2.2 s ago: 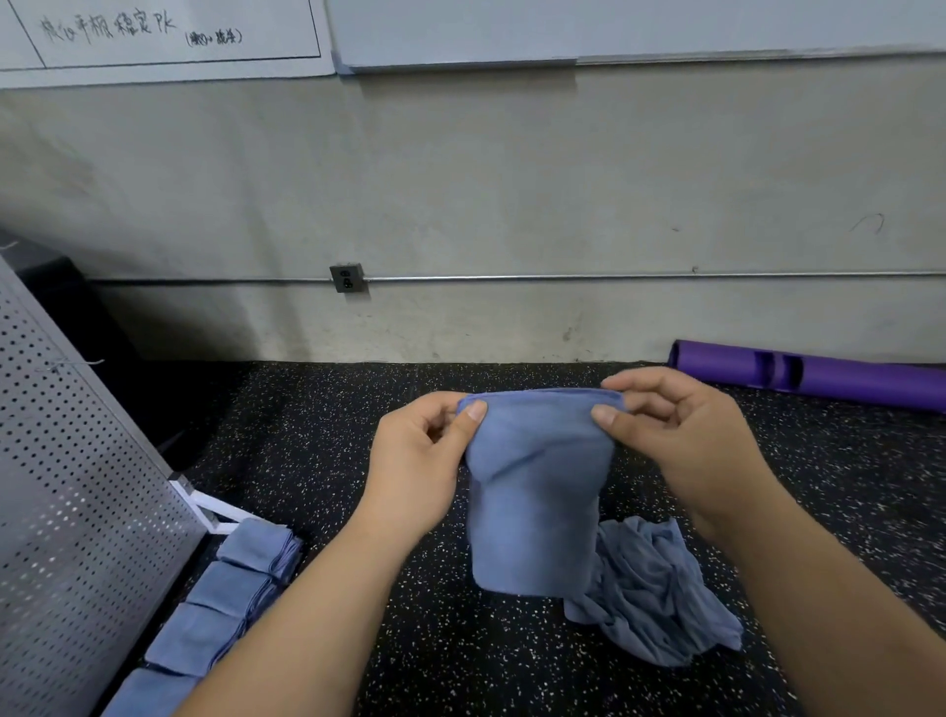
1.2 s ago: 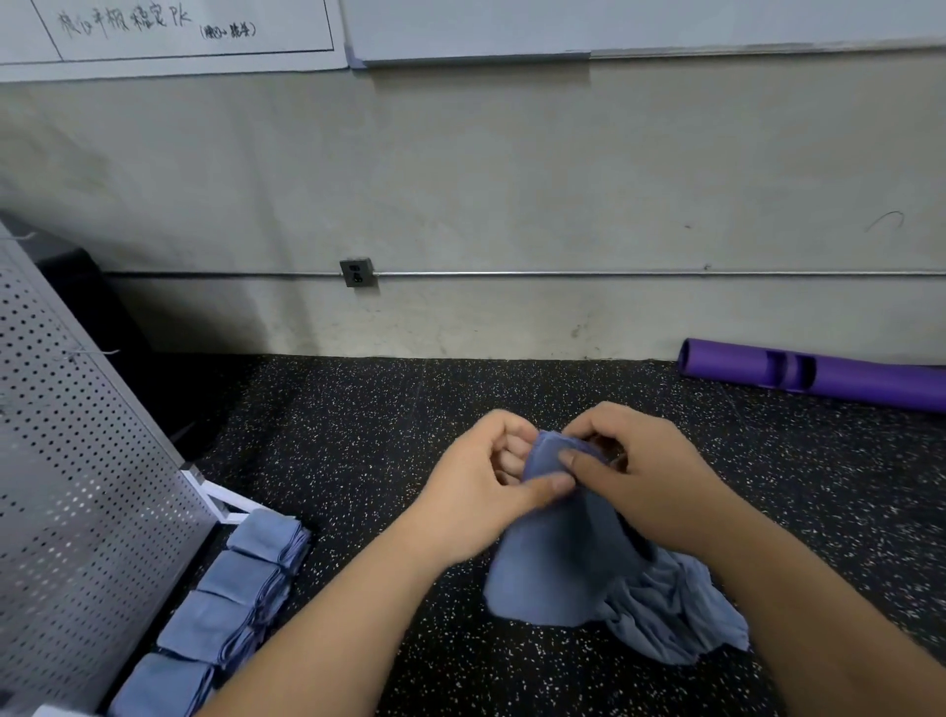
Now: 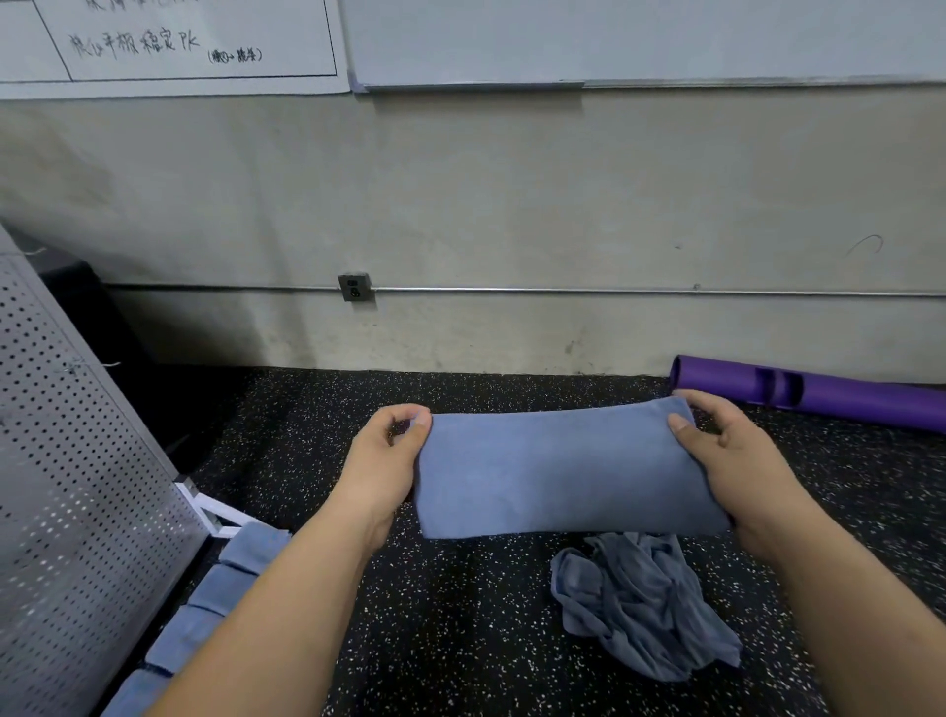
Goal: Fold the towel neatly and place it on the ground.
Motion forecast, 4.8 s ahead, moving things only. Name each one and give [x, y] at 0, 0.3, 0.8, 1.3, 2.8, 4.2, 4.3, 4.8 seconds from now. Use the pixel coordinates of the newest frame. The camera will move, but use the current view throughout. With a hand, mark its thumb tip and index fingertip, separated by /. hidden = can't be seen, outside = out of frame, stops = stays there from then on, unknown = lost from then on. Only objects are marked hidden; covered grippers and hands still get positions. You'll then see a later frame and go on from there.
blue towel: [562, 473] [560, 467] [567, 464] [551, 448] [547, 453] [565, 489] [573, 494] [545, 519]
left hand: [426, 412]/[432, 411] [420, 424]/[426, 411] [443, 443]/[452, 431] [434, 464]/[437, 408] [413, 428]/[415, 457] [560, 500]/[529, 413] [559, 504]/[527, 404] [531, 499]/[518, 428]
right hand: [673, 412]/[672, 389] [678, 411]/[663, 379] [689, 430]/[663, 438] [664, 476]/[651, 423] [660, 434]/[649, 415] [584, 427]/[613, 368] [595, 414]/[627, 363] [548, 506]/[542, 441]

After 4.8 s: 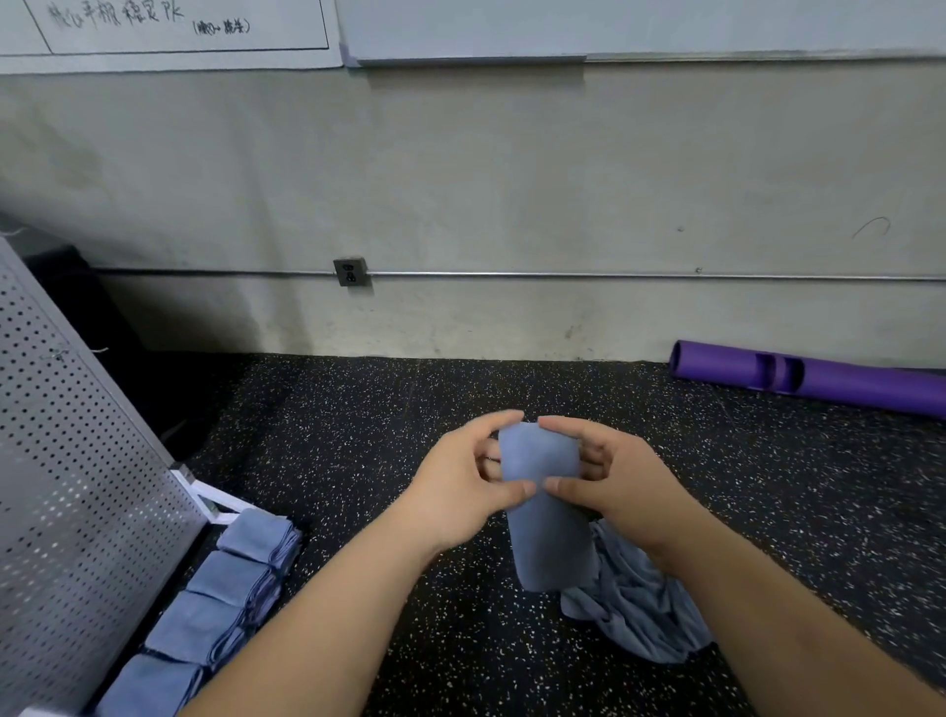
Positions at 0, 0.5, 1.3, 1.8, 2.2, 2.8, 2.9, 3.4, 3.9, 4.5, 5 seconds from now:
blue towel: [544, 506] [539, 486] [532, 451] [361, 532] [203, 634] [122, 672] [119, 676] [121, 689] [127, 684] stops
left hand: [530, 486]/[517, 414] [526, 467]/[520, 415] [523, 467]/[497, 395] [371, 555]/[343, 500] [189, 679]/[176, 611] [133, 706]/[87, 680] [129, 707]/[76, 686] outside/[85, 700] [129, 692]/[74, 684] [341, 630]/[309, 577] [572, 699]/[543, 615]
right hand: [547, 493]/[541, 427] [543, 467]/[545, 430] [541, 450]/[570, 384] [377, 538]/[366, 500] [218, 643]/[197, 609] [153, 673]/[136, 644] [151, 674]/[131, 646] [143, 696]/[132, 660] [148, 676]/[146, 635] [373, 616]/[373, 556] outside/[638, 650]

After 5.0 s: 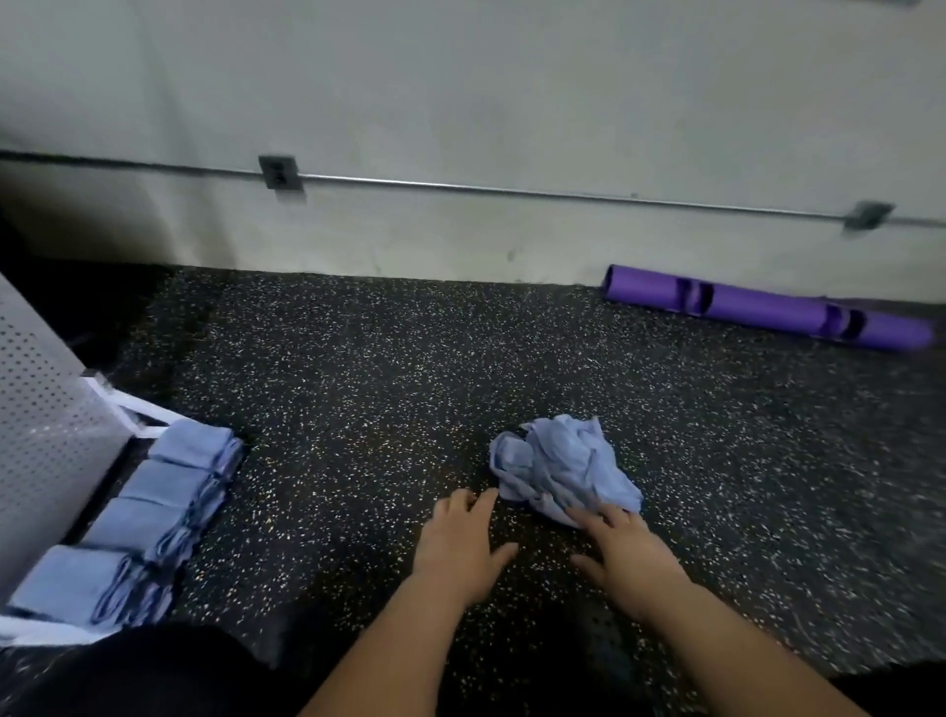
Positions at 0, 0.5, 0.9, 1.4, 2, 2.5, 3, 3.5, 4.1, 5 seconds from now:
blue towel: [569, 466] [569, 466] [567, 462] [583, 423] [566, 501] [467, 459] [495, 396] [469, 389] [471, 415] [472, 419]
left hand: [515, 539]/[491, 480] [530, 522]/[511, 479] [539, 504]/[519, 469] [554, 452]/[533, 414] [570, 388]/[577, 369] [443, 376]/[455, 380] [372, 351]/[373, 349] [369, 368]/[351, 356] [291, 380]/[281, 376] [407, 346]/[417, 337]
right hand: [571, 555]/[569, 503] [593, 508]/[594, 478] [578, 492]/[590, 477] [616, 393]/[616, 380] [613, 372]/[598, 352] [528, 411]/[524, 399] [545, 319]/[543, 315] [584, 323]/[590, 323] [636, 337]/[640, 340] [537, 325]/[530, 316]

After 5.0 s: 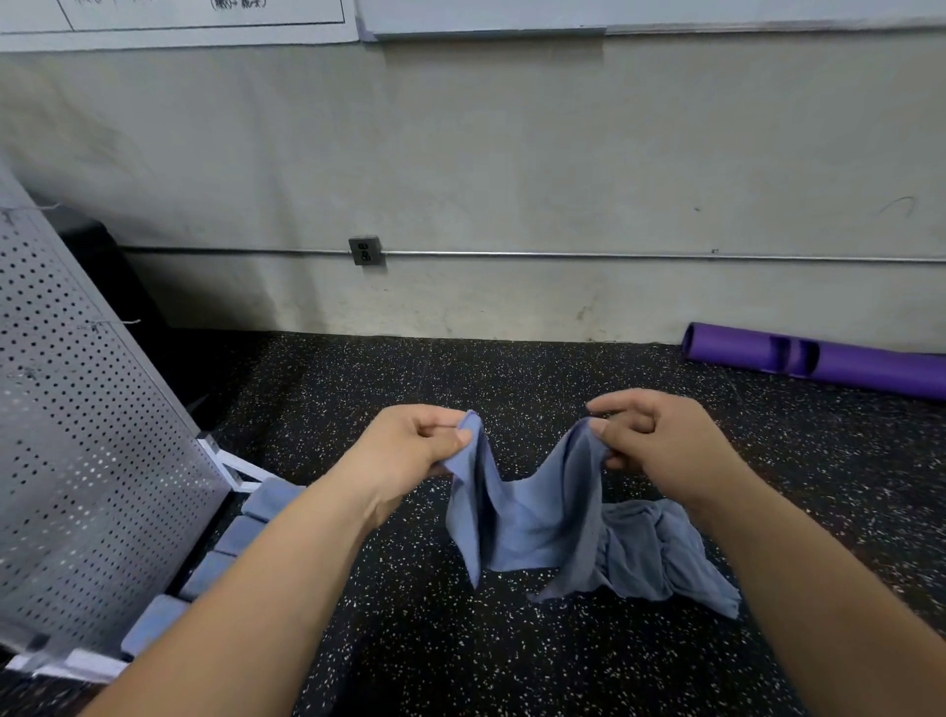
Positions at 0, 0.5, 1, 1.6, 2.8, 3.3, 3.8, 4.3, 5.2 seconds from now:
blue towel: [529, 517] [529, 539] [522, 549] [522, 548] [509, 468] [537, 465] [538, 459] [549, 459] [546, 455]
left hand: [464, 440]/[474, 430] [514, 452]/[512, 423] [517, 454]/[511, 431] [521, 452]/[521, 437] [387, 377]/[385, 368] [407, 397]/[418, 375] [406, 390]/[424, 388] [426, 398]/[430, 372] [416, 382]/[424, 378]
right hand: [596, 424]/[589, 413] [547, 450]/[536, 440] [542, 455]/[541, 448] [537, 466]/[546, 453] [629, 430]/[632, 425] [653, 414]/[671, 407] [664, 394]/[668, 393] [675, 389]/[679, 366] [680, 384]/[687, 379]

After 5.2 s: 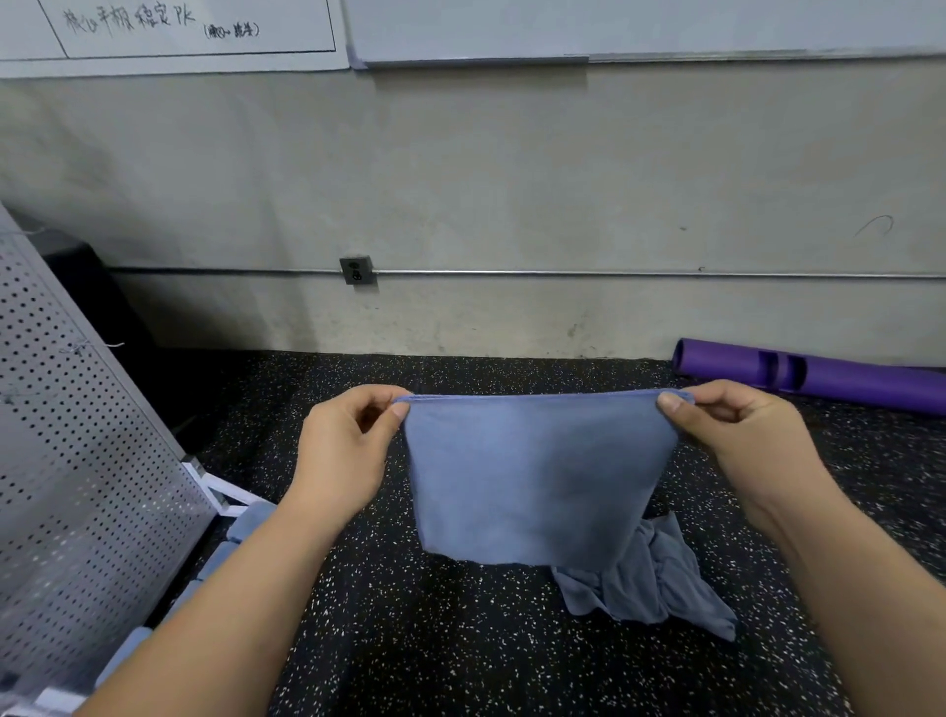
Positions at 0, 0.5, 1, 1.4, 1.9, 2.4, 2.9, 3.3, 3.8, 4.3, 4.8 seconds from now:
blue towel: [532, 479] [530, 457] [526, 499] [524, 491] [523, 481] [531, 487] [523, 505] [523, 484] [520, 523] [519, 539] [513, 513]
left hand: [401, 406]/[409, 402] [393, 397]/[398, 391] [389, 405]/[393, 409] [390, 412]/[395, 418] [386, 411]/[393, 418] [424, 420]/[433, 426] [393, 415]/[406, 420] [433, 426]/[445, 422] [507, 444]/[512, 438] [513, 450]/[517, 439] [510, 440]/[508, 432]
right hand: [665, 405]/[672, 400] [657, 399]/[660, 400] [639, 436]/[645, 430] [630, 422]/[637, 420] [629, 423]/[636, 422] [618, 409]/[625, 421] [637, 401]/[637, 411] [594, 410]/[602, 427] [536, 449]/[535, 437] [532, 452]/[528, 440] [525, 461]/[500, 448]

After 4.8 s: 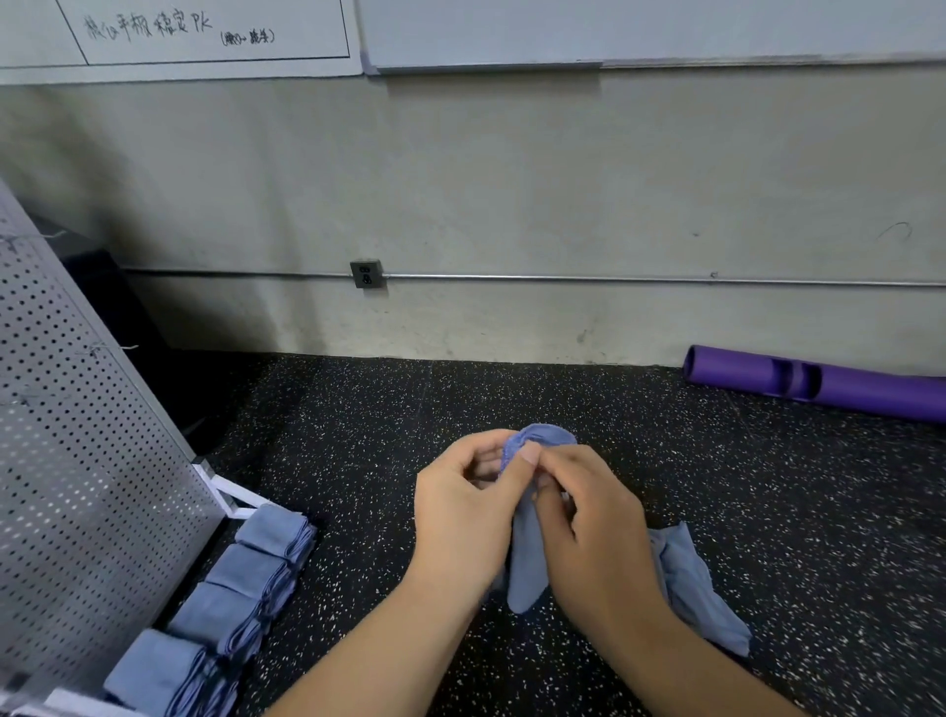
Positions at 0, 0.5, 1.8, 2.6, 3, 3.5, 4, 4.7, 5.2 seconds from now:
blue towel: [528, 525] [497, 505] [574, 532] [548, 528] [549, 543] [560, 535] [542, 514] [479, 563] [530, 522]
left hand: [524, 450]/[523, 441] [477, 421]/[490, 414] [508, 480]/[527, 456] [499, 466]/[498, 464] [499, 471]/[493, 467] [501, 469]/[508, 446] [494, 455]/[503, 428] [514, 448]/[513, 437] [516, 472]/[531, 445]
right hand: [540, 472]/[514, 457] [566, 492]/[555, 471] [614, 461]/[617, 453] [609, 479]/[617, 467] [606, 492]/[617, 480] [601, 492]/[602, 461] [611, 465]/[612, 442] [527, 486]/[532, 475] [535, 484]/[533, 471]

